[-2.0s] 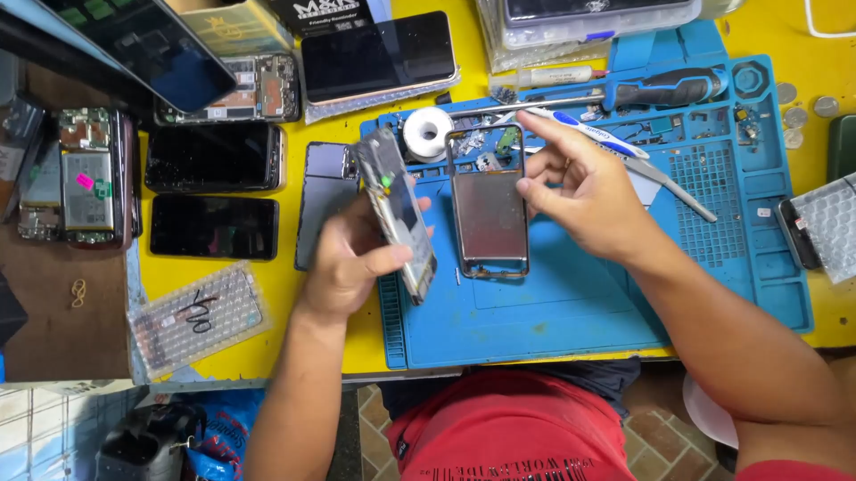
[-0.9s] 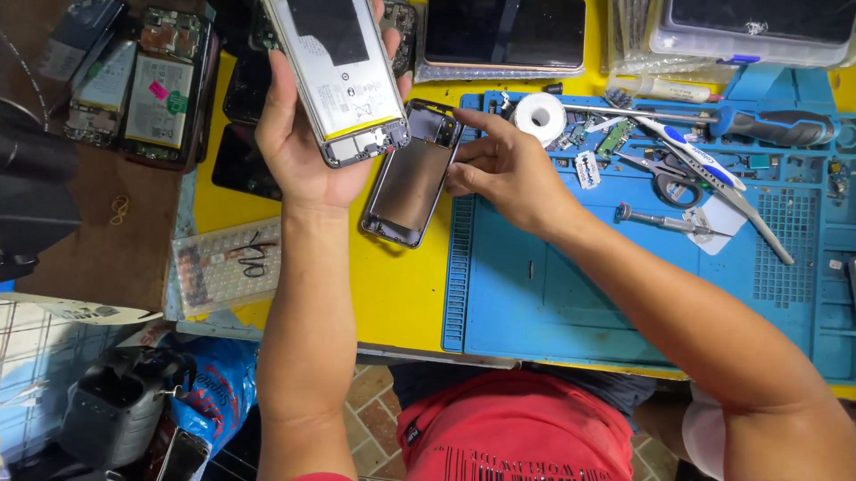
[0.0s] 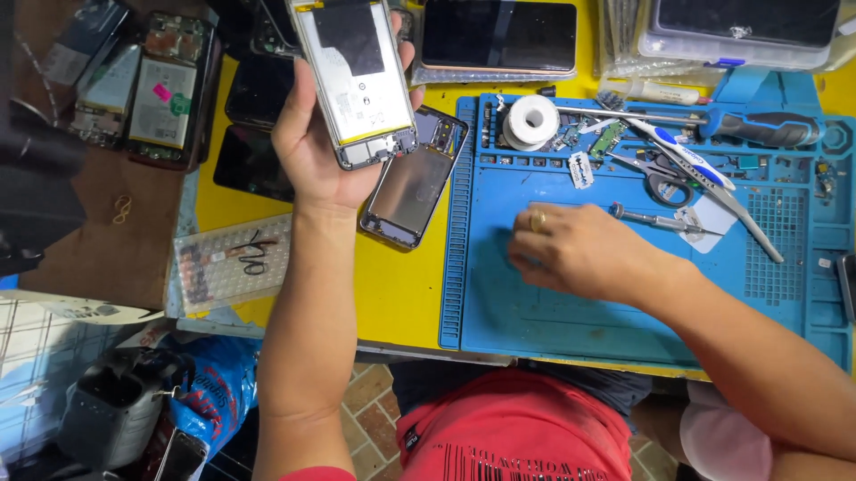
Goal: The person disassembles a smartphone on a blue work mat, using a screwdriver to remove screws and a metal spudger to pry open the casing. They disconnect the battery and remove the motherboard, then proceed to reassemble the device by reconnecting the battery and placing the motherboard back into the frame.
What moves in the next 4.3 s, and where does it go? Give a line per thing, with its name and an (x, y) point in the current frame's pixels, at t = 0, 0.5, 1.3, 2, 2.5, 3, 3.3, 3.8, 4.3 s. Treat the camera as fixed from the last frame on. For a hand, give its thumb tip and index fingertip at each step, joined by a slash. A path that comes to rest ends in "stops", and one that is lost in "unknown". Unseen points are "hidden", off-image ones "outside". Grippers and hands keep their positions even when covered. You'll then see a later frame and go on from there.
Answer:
opened smartphone with exposed battery: (352, 60) (388, 62) (576, 206) (540, 278) (529, 264) (529, 257) (527, 258) (526, 263) (527, 266)
small silver precision screwdriver: (662, 220) (662, 220) (662, 220) (657, 210) (677, 194) (618, 240) (618, 237) (622, 257) (604, 239)
black motherboard cover with graphite flap: (344, 16) outside (602, 174) (580, 279) (571, 264) (571, 261) (569, 261) (569, 265) (569, 269)
left hand: (301, 71)/(364, 15) (334, 74)/(408, 30) (544, 193)/(593, 177) (553, 271)/(559, 254) (540, 235)/(536, 221) (536, 223)/(534, 214) stops
right hand: (513, 264)/(524, 257) (438, 196)/(433, 185) (651, 173)/(662, 160) (661, 212)/(659, 202) (661, 209)/(680, 162) (643, 235)/(642, 198) (631, 228)/(639, 198) (603, 258)/(602, 244) (595, 292)/(608, 226)

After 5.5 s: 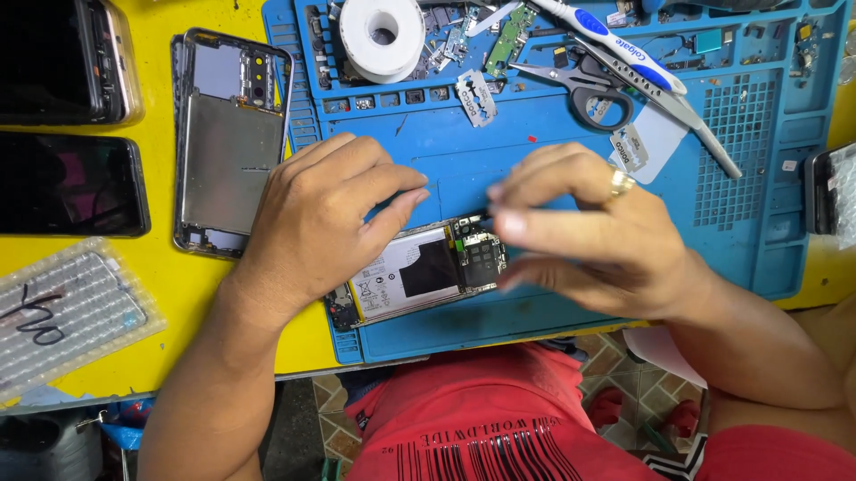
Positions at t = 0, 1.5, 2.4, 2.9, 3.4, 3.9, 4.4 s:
small silver precision screwdriver: (515, 220) (583, 146) (561, 311) (565, 331) (545, 347) (535, 323) (540, 321)
left hand: (421, 185)/(415, 189) (237, 147)/(209, 165) (316, 167)/(292, 168) (363, 243)/(350, 216) (381, 262)/(368, 250) stops
right hand: (498, 282)/(503, 222) (561, 147)/(613, 80) (563, 313)/(613, 318) (535, 338)/(544, 355) (517, 407)/(522, 390) (549, 394)/(550, 364) (554, 397)/(557, 353)

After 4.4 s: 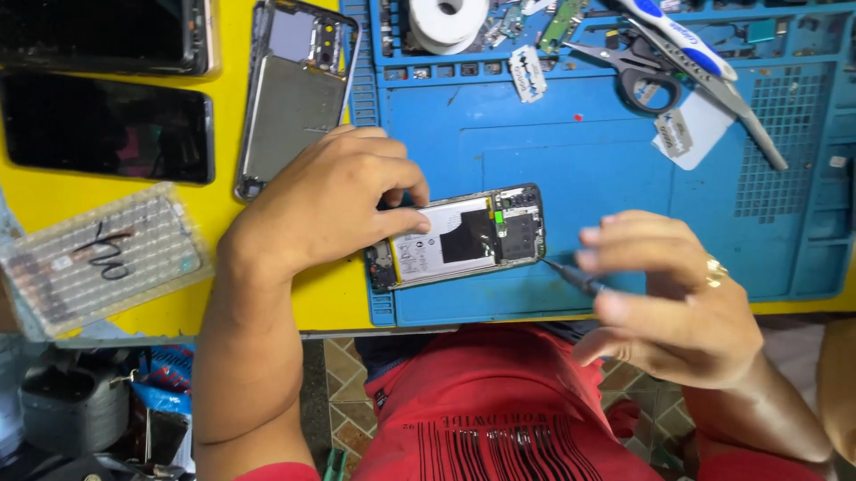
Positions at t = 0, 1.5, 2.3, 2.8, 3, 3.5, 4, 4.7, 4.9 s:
opened smartphone with exposed battery: (455, 238) (452, 232) (459, 240) (459, 240) (470, 237) (474, 238) (474, 254) (459, 240) (459, 240)
small silver precision screwdriver: (582, 281) (648, 114) (571, 98) (578, 104) (583, 115) (595, 146) (632, 138) (580, 137) (579, 140)
black motherboard cover with graphite flap: (516, 230) hidden (520, 232) (520, 232) (522, 234) (527, 236) (528, 219) (264, 142) (282, 166)
left hand: (426, 229)/(416, 214) (551, 256)/(546, 277) (377, 157)/(368, 152) (353, 157)/(352, 154) (480, 246)/(471, 247) (495, 230)/(476, 255) (544, 275)/(543, 194) (243, 108)/(226, 81) (271, 133)/(265, 105)
right hand: (590, 357)/(599, 306) (665, 132)/(653, 90) (590, 112)/(561, 92) (581, 116)/(566, 84) (581, 115)/(571, 83) (563, 203)/(556, 148) (548, 256)/(550, 157) (559, 194)/(564, 132) (561, 183)/(562, 133)

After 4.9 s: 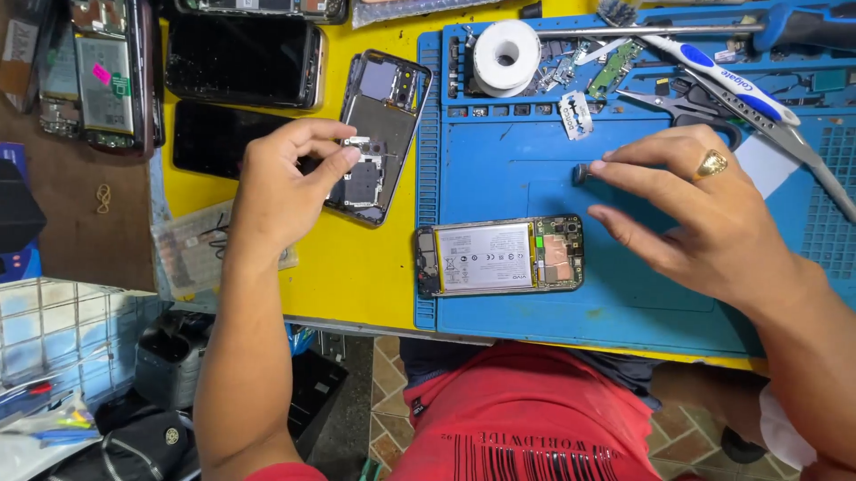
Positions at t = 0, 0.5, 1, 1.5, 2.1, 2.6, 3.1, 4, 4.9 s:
opened smartphone with exposed battery: (499, 257) (499, 257) (502, 254) (502, 254) (508, 251) (519, 248) (515, 248) (524, 217) (518, 144)
small silver precision screwdriver: (613, 174) (619, 177) (629, 179) (628, 181) (621, 180) (619, 179) (620, 181) (661, 179) (661, 179)
black motherboard cover with graphite flap: (358, 179) (380, 170) stops
slim metal utility knife: (729, 100) (729, 100) (729, 100) (729, 100) (729, 100) (729, 100) (729, 100) (729, 100) (755, 125)
left hand: (354, 153)/(353, 131) (469, 208)/(465, 215) (539, 267)/(533, 277) (561, 270)/(554, 280) (543, 262)/(533, 282) (548, 234)/(525, 265) (537, 243)/(530, 266) (530, 233)/(554, 190) (436, 93)/(563, 115)
right hand: (594, 211)/(594, 166) (607, 192)/(608, 163) (616, 194)/(618, 171) (610, 199)/(613, 176) (609, 195)/(613, 173) (609, 195)/(609, 173) (611, 197)/(610, 175) (852, 55)/(855, 40) (806, 176)/(814, 143)

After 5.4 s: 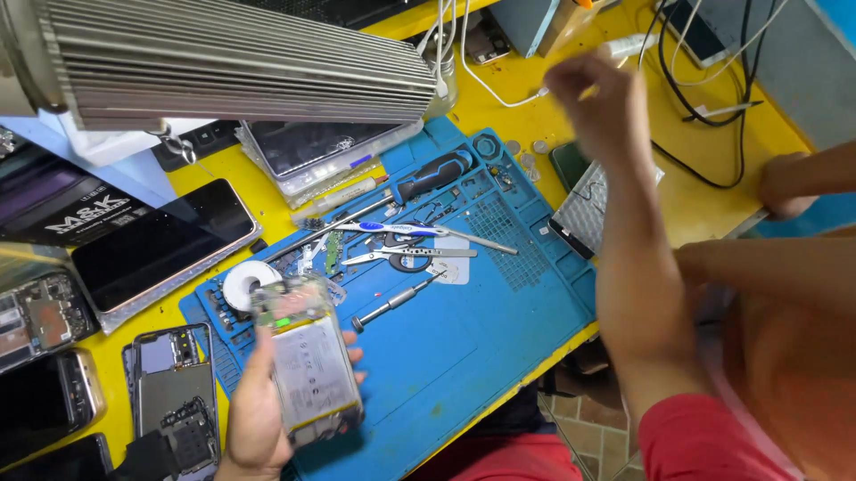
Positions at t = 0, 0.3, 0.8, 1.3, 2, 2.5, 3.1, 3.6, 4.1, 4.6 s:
opened smartphone with exposed battery: (308, 361) (307, 403) (282, 409) (298, 394) stops
cardboard tool box: (572, 27) (572, 27) (569, 16) (593, 45) (568, 197) (504, 283) (483, 273) (500, 259) stops
bunch of yellow brush, glue tubes and phone: hidden outside outside (571, 72) (567, 214) (495, 285) (504, 266) (501, 267) (431, 212) (426, 216)
left hand: (257, 329)/(326, 310) (318, 390)/(315, 380) (285, 398)/(262, 371) (332, 423)/(286, 345) (356, 346)/(326, 314) (468, 298)/(441, 309) (470, 274)/(458, 271) (451, 306)/(441, 271) (432, 272)/(399, 250) (430, 279)/(408, 254)
right hand: (554, 81)/(550, 76) (563, 39)/outside (542, 39)/(569, 23) (600, 43)/(611, 50) (592, 279)/(614, 276) (546, 350)/(540, 315) (534, 271)/(542, 234) (614, 227)/(614, 227) (518, 259)/(508, 252) (498, 264)/(480, 267)

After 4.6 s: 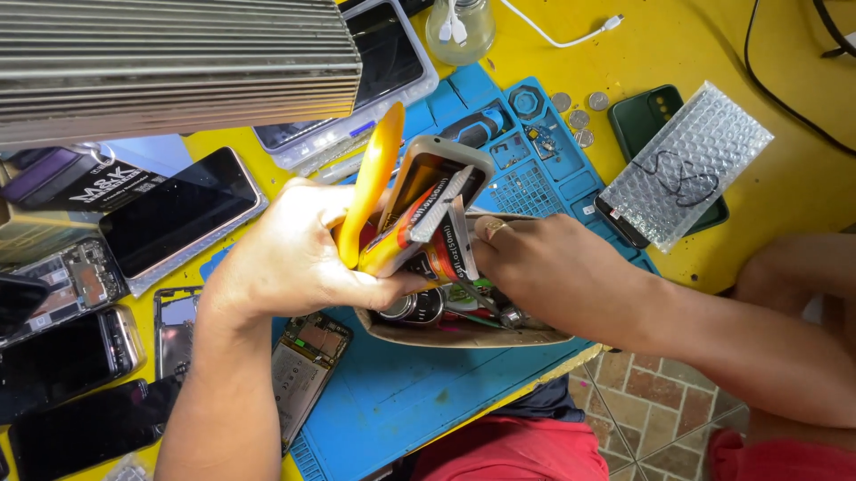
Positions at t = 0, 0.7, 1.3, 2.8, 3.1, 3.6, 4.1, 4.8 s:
opened smartphone with exposed battery: (302, 378) (302, 378) (302, 378) (302, 378) (302, 378) (302, 378) (279, 391) (332, 369)
cardboard tool box: (465, 287) (465, 287) (465, 287) (746, 31) outside hidden hidden hidden
bunch of yellow brush, glue tubes and phone: (408, 214) (408, 211) (520, 272) (799, 19) outside hidden hidden hidden
metal tweezers: hidden hidden (818, 185) hidden hidden hidden hidden (371, 267)
left hand: (413, 285)/(388, 255) (412, 282)/(374, 259) (449, 277)/(456, 255) (290, 331)/(292, 322) (283, 327)/(286, 315) (241, 305)/(242, 302) (303, 341)/(284, 310) (359, 400)/(342, 336)
right hand: (513, 258)/(492, 260) (484, 238)/(456, 245) (818, 216)/(832, 213) (742, 132)/(790, 120) (712, 31)/(742, 26) unknown

